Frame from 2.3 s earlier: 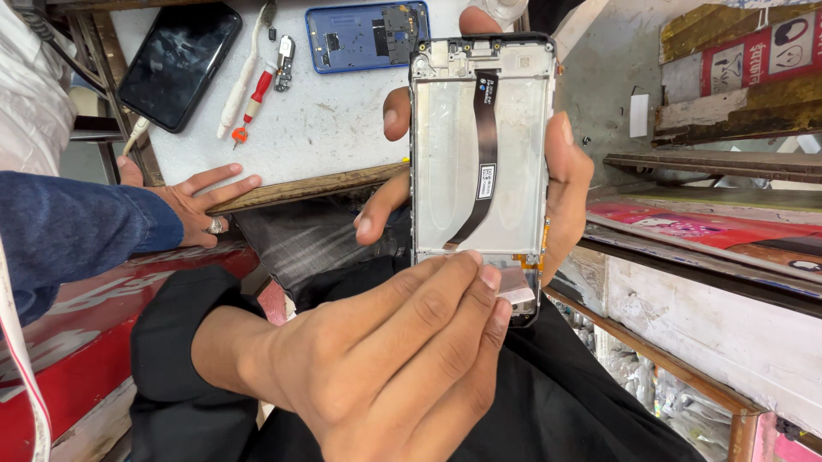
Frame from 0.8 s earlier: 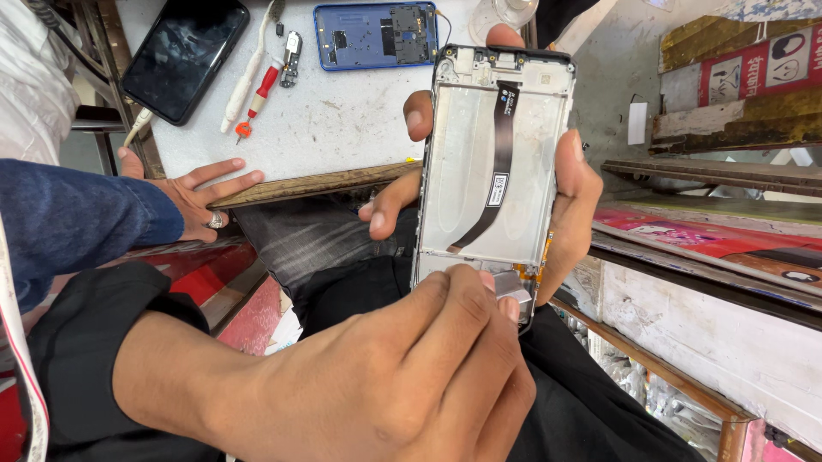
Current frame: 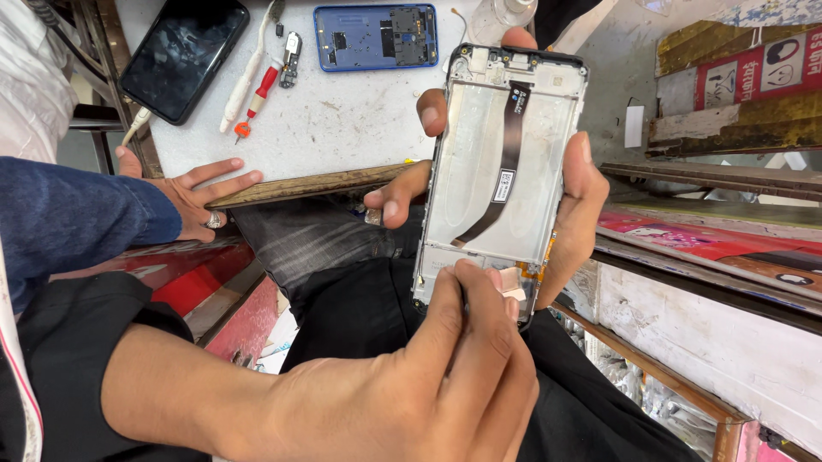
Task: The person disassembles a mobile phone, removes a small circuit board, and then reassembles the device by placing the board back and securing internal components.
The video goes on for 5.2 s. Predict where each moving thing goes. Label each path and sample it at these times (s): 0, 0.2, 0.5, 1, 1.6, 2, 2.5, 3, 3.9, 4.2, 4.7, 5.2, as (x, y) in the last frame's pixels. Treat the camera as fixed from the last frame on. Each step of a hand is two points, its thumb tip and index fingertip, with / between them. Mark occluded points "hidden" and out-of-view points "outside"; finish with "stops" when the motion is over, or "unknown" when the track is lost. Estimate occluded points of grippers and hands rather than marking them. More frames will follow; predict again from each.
phone display frame with black flex cable: (498, 186) (504, 193) (496, 194) (491, 190) (500, 188) (493, 194) (480, 191) (475, 201) (472, 201) (467, 195) (471, 190) (520, 119)
small thin metal blade: (511, 284) (517, 294) (511, 300) (510, 291) (510, 290) (508, 292) (501, 291) (503, 298) (503, 301) (501, 297) (507, 307) (330, 123)
left hand: (481, 347)/(489, 296) (486, 358)/(501, 321) (481, 366)/(499, 333) (491, 352)/(484, 310) (476, 322)/(478, 292) (476, 370)/(487, 314) (464, 300)/(470, 288) (471, 330)/(472, 299) (463, 314)/(470, 314) (456, 287)/(467, 295) (467, 308)/(474, 315) (329, 126)/(318, 123)
right hand: (585, 136)/(515, 55) (593, 142)/(519, 48) (588, 150)/(513, 53) (587, 145)/(516, 48) (596, 145)/(528, 48) (578, 149)/(509, 54) (578, 147)/(513, 55) (578, 153)/(514, 56) (580, 156)/(510, 54) (576, 153)/(510, 52) (575, 145)/(511, 53) (593, 123)/(560, 85)

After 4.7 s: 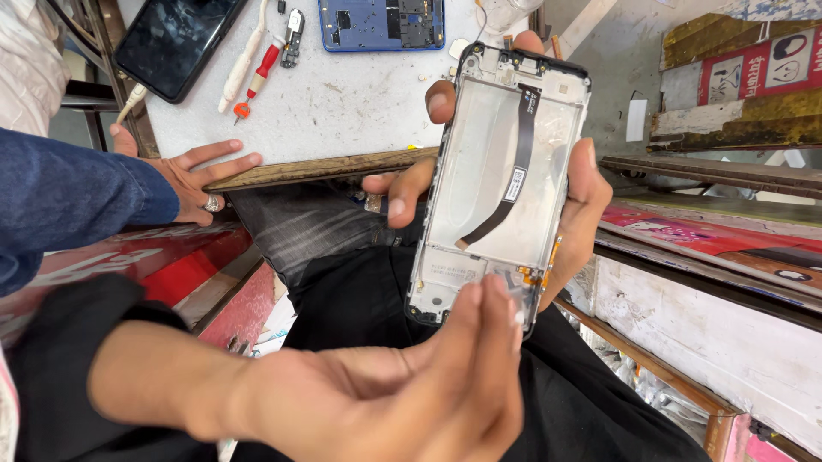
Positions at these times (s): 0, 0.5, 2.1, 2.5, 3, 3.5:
phone display frame with black flex cable: (498, 190) (535, 110) (376, 118) stops
small thin metal blade: (516, 308) (329, 109) (314, 105) (327, 116) (318, 123) (318, 126)
clear spray bottle: (507, 9) (507, 9) hidden (368, 138) (348, 164) (352, 168)
left hand: (474, 308)/(482, 316) (328, 113)/(316, 109) (309, 111)/(303, 99) (315, 123)/(313, 117) (310, 130)/(306, 128) (310, 134)/(309, 133)
right hand: (591, 139)/(526, 39) (603, 116)/(570, 74) unknown

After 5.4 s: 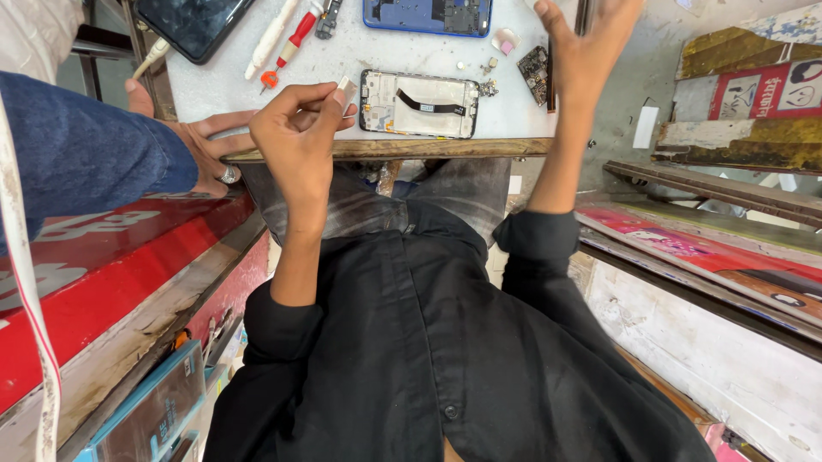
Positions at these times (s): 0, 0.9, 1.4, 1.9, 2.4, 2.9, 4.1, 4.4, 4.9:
phone display frame with black flex cable: (419, 105) (438, 133) (475, 242) (483, 250) (435, 136) (422, 107) (420, 102) stops
small thin metal blade: (345, 92) (403, 146) (448, 248) (456, 254) (397, 143) (382, 118) stops
left hand: (336, 93)/(337, 88) (401, 139)/(397, 138) (448, 242)/(443, 241) (458, 249)/(453, 249) (395, 141)/(391, 138) (381, 114)/(376, 111) (379, 114)/(377, 112) (382, 117)/(379, 116) (378, 112)/(373, 109)

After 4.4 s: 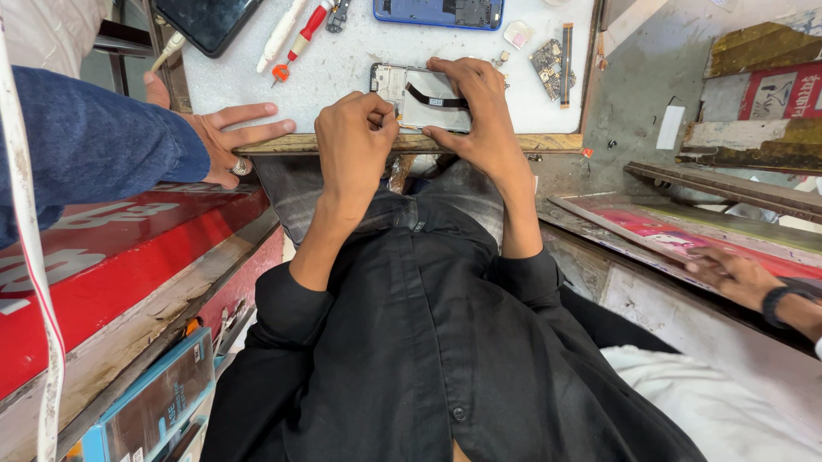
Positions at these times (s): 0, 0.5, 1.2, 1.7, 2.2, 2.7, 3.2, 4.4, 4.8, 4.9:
phone display frame with black flex cable: (426, 99) (426, 98) (425, 98) (425, 98) (425, 98) (424, 99) (423, 99) (418, 87) stops
small thin metal blade: (390, 115) (388, 113) (387, 112) (390, 111) hidden hidden hidden (364, 92) stops
left hand: (391, 115)/(388, 114) (387, 109)/(383, 106) (385, 107)/(384, 104) (380, 113)/(381, 111) (387, 108)/(381, 108) (385, 109)/(387, 105) (381, 106)/(386, 103) (357, 87)/(354, 87) stops
right hand: (425, 136)/(432, 63) (425, 136)/(431, 63) (425, 135)/(431, 65) (424, 135)/(430, 65) (424, 135)/(429, 65) (423, 135)/(430, 64) (423, 135)/(428, 64) (466, 96)/(443, 52) (476, 87)/(489, 63) (478, 82)/(488, 66)

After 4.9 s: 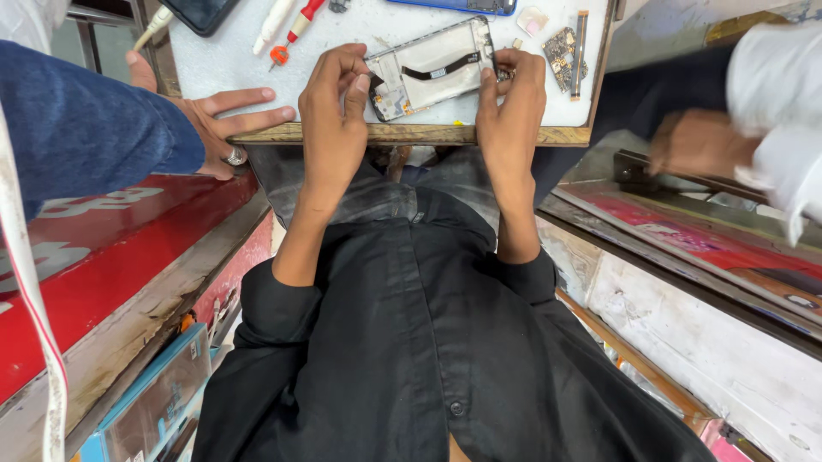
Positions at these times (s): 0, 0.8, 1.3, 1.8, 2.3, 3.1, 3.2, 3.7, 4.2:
phone display frame with black flex cable: (430, 68) (417, 67) (407, 66) (403, 72) (401, 71) (387, 61) stops
small thin metal blade: (374, 81) (376, 101) (381, 99) (389, 108) (423, 35) (436, 49) stops
left hand: (363, 70)/(361, 72) (368, 94)/(367, 93) (371, 99)/(372, 95) (380, 109)/(380, 101) (412, 34)/(419, 20) (430, 74)/(432, 59) (434, 66)/(432, 59) (430, 70)/(433, 53) (436, 70)/(436, 54)

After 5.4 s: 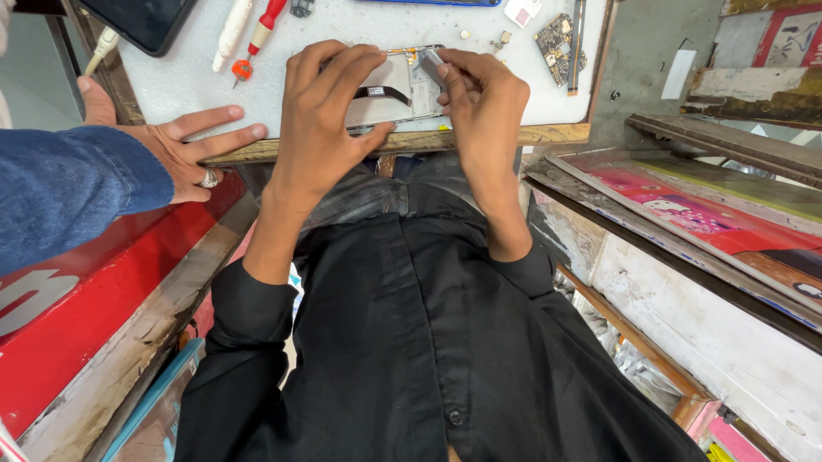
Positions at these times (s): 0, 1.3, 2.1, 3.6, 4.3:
left hand: (389, 126)/(381, 55) (394, 126)/(408, 62) (394, 125)/(401, 68) (391, 68)/(402, 45) (395, 66)/(404, 45)
right hand: (443, 65)/(444, 52) (434, 66)/(434, 56) (435, 66)/(436, 56) (434, 76)/(435, 62) (443, 81)/(457, 57)

